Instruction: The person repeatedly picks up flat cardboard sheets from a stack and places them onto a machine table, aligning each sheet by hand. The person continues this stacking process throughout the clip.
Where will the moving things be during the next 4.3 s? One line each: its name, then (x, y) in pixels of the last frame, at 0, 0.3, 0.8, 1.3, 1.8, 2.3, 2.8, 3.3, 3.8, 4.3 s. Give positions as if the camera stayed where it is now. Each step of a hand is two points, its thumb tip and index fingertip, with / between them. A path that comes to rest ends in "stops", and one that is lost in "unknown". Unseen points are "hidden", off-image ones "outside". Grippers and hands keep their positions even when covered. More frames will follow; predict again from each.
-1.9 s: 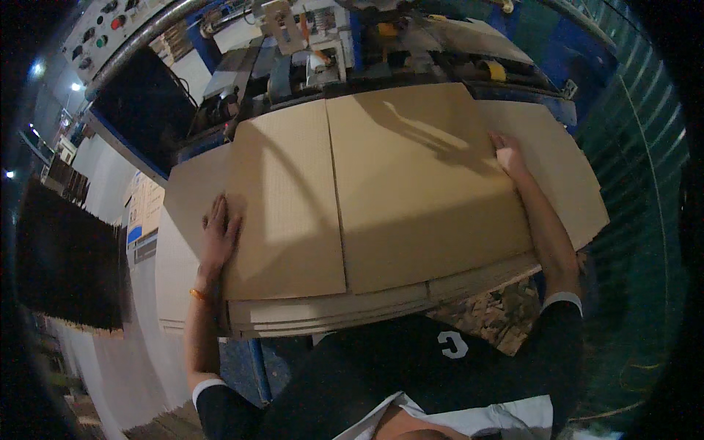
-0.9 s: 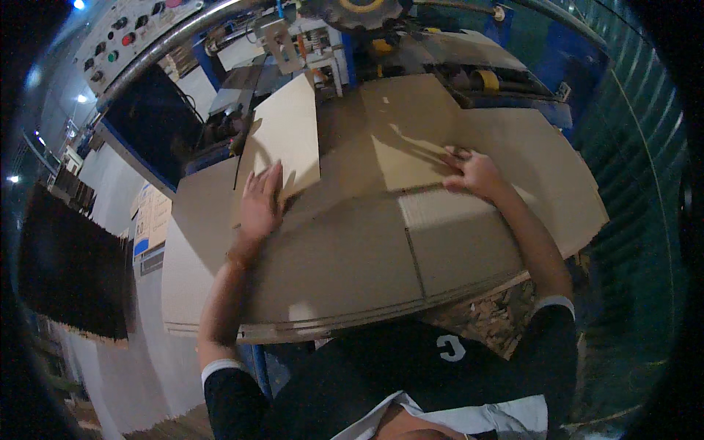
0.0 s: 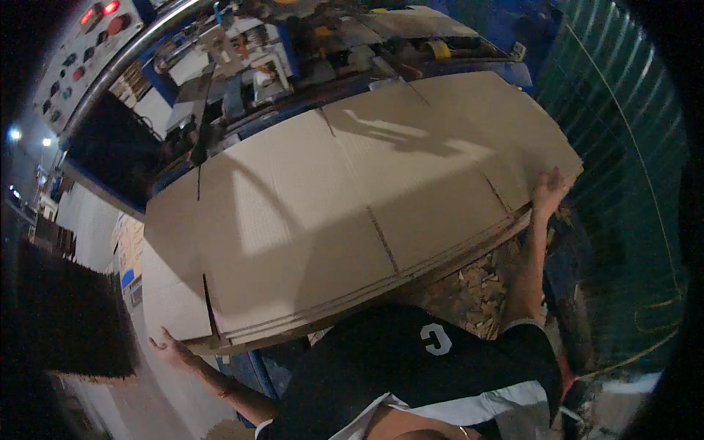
flat brown cardboard sheet: (352, 187) (340, 179) (340, 208) (315, 162) (310, 89) hidden hidden hidden hidden hidden
flat brown cardboard sheet: hidden hidden (519, 149) (519, 149) (519, 149) (357, 185) (328, 192) (337, 221) (318, 184) (300, 122)
left hand: (161, 329)/(147, 336) (146, 322)/(146, 311) (264, 321)/(267, 296) (253, 264)/(244, 231) (213, 212)/(188, 190) (162, 316)/(155, 322) (130, 314)/(128, 307) (274, 320)/(276, 295) (256, 278)/(261, 248) (244, 179)/(244, 154)
right hand: (542, 169)/(554, 168) (571, 146)/(573, 134) (448, 280)/(433, 270) (430, 204)/(418, 178) (430, 147)/(431, 118) (532, 165)/(540, 163) (568, 144)/(569, 134) (448, 276)/(437, 264) (416, 239)/(399, 202) (368, 145)/(365, 126)

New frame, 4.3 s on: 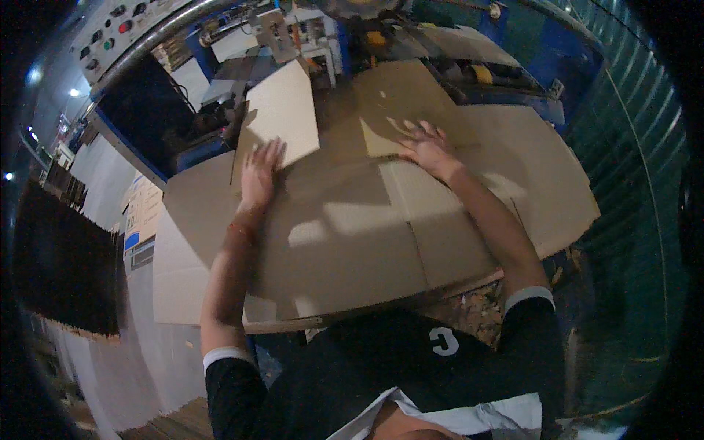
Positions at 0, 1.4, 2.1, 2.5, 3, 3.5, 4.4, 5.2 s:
flat brown cardboard sheet: (368, 220) (375, 189) (360, 211) (349, 167) (343, 114) (384, 59) hidden hidden
flat brown cardboard sheet: hidden hidden (546, 187) (546, 187) (546, 187) (380, 193) (340, 203) (353, 207)
left hand: (274, 166)/(280, 141) (150, 300)/(145, 296) (277, 301)/(288, 274) (266, 256)/(275, 224) (269, 162)/(257, 133) (171, 294)/(159, 301) (116, 261)/(111, 253) (271, 298)/(286, 273)
right hand: (403, 156)/(402, 137) (594, 154)/(599, 142) (472, 284)/(458, 274) (465, 227)/(457, 197) (433, 145)/(449, 118) (542, 225)/(566, 219) (584, 187)/(590, 182) (452, 281)/(442, 260)

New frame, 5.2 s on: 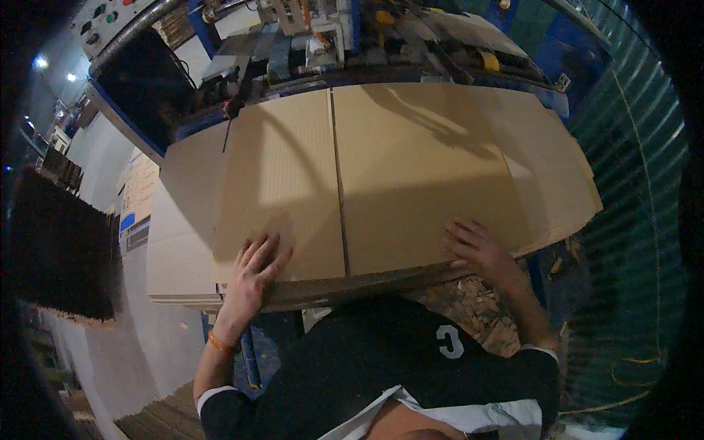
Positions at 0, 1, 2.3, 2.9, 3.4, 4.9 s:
flat brown cardboard sheet: (363, 181) (334, 49) hidden hidden hidden hidden
flat brown cardboard sheet: (550, 170) (550, 170) (362, 191) (358, 138) (354, 85) hidden
flat brown cardboard sheet: hidden hidden (549, 173) (549, 173) (549, 173) (361, 184)
left hand: (273, 275)/(289, 249) (175, 254)/(146, 265) (270, 286)/(284, 257) (272, 213)/(285, 183) (271, 140)/(260, 105) (146, 261)/(149, 248)
right hand: (456, 262)/(447, 240) (544, 198)/(567, 194) (464, 280)/(451, 262) (462, 203)/(454, 178) (428, 124)/(433, 109) (604, 202)/(620, 190)

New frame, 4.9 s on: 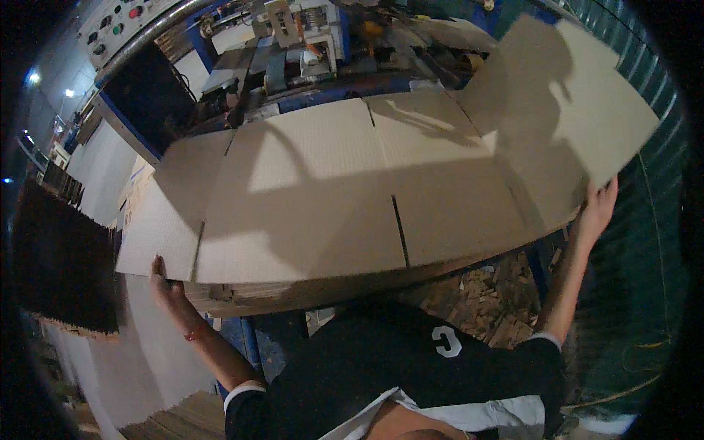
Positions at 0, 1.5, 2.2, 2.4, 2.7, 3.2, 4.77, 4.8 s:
flat brown cardboard sheet: (357, 181) (349, 82) hidden hidden hidden hidden hidden hidden
flat brown cardboard sheet: hidden (375, 177) (377, 170) (371, 162) (353, 193) (353, 183) hidden hidden
flat brown cardboard sheet: hidden hidden hidden hidden (535, 156) (535, 156) (337, 181) (343, 179)
left hand: (152, 266)/(155, 254) (256, 161)/(242, 133) (148, 282)/(138, 290) (151, 277)/(142, 266) (174, 279)/(161, 267) (283, 269)/(302, 242) (155, 267)/(141, 272) (150, 267)/(139, 272)
right hand: (592, 182)/(607, 169) (428, 133)/(434, 108) (576, 183)/(583, 181) (587, 160)/(592, 149) (519, 248)/(519, 230) (460, 251)/(447, 237) (584, 179)/(583, 171) (586, 174)/(584, 167)

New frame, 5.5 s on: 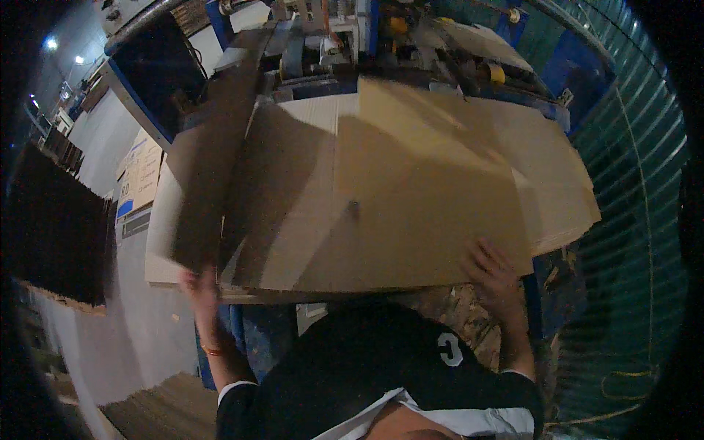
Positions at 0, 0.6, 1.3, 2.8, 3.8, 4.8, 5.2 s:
flat brown cardboard sheet: (368, 192) (371, 159) (348, 66) hidden hidden hidden hidden
flat brown cardboard sheet: (556, 181) (556, 181) (556, 181) (367, 190) (361, 92) hidden hidden
flat brown cardboard sheet: hidden hidden hidden (547, 183) (547, 183) (393, 162) (373, 174)
left hand: (208, 259)/(202, 239) (274, 232)/(288, 204) (247, 189)/(216, 164) (273, 282)/(288, 257) (268, 129)/(266, 104) (133, 254)/(120, 253) (145, 243)/(145, 236)
right hand: (473, 277)/(467, 265) (453, 245)/(446, 213) (506, 172)/(519, 149) (466, 278)/(450, 266) (428, 138)/(430, 127) (577, 189)/(587, 189) (595, 185)/(604, 167)

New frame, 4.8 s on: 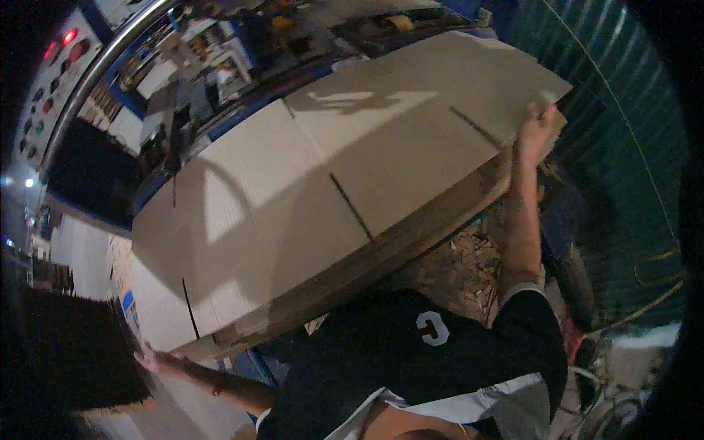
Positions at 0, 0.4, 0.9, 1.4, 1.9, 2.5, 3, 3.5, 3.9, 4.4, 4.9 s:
flat brown cardboard sheet: (313, 165) (300, 185) (309, 201) (284, 141) (269, 99) hidden hidden hidden hidden hidden hidden
flat brown cardboard sheet: hidden hidden (488, 117) (488, 117) (488, 117) (319, 171) (294, 173) (303, 210) (299, 193) (275, 117) (264, 63)
left hand: (142, 344)/(133, 348) (149, 329)/(146, 323) (255, 314)/(261, 286) (227, 229)/(221, 199) (199, 172)/(183, 151) (167, 332)/(168, 336) (129, 326)/(126, 318) (229, 323)/(216, 304) (255, 303)/(256, 276) (222, 189)/(212, 164) (161, 312)/(150, 308)
right hand: (527, 103)/(539, 98) (543, 93)/(545, 70) (444, 237)/(427, 231) (395, 161)/(379, 139) (343, 114)/(342, 96) (509, 123)/(533, 136) (537, 95)/(542, 90) (447, 240)/(437, 228) (429, 234)/(413, 217) (363, 130)/(357, 107) (507, 127)/(534, 129)

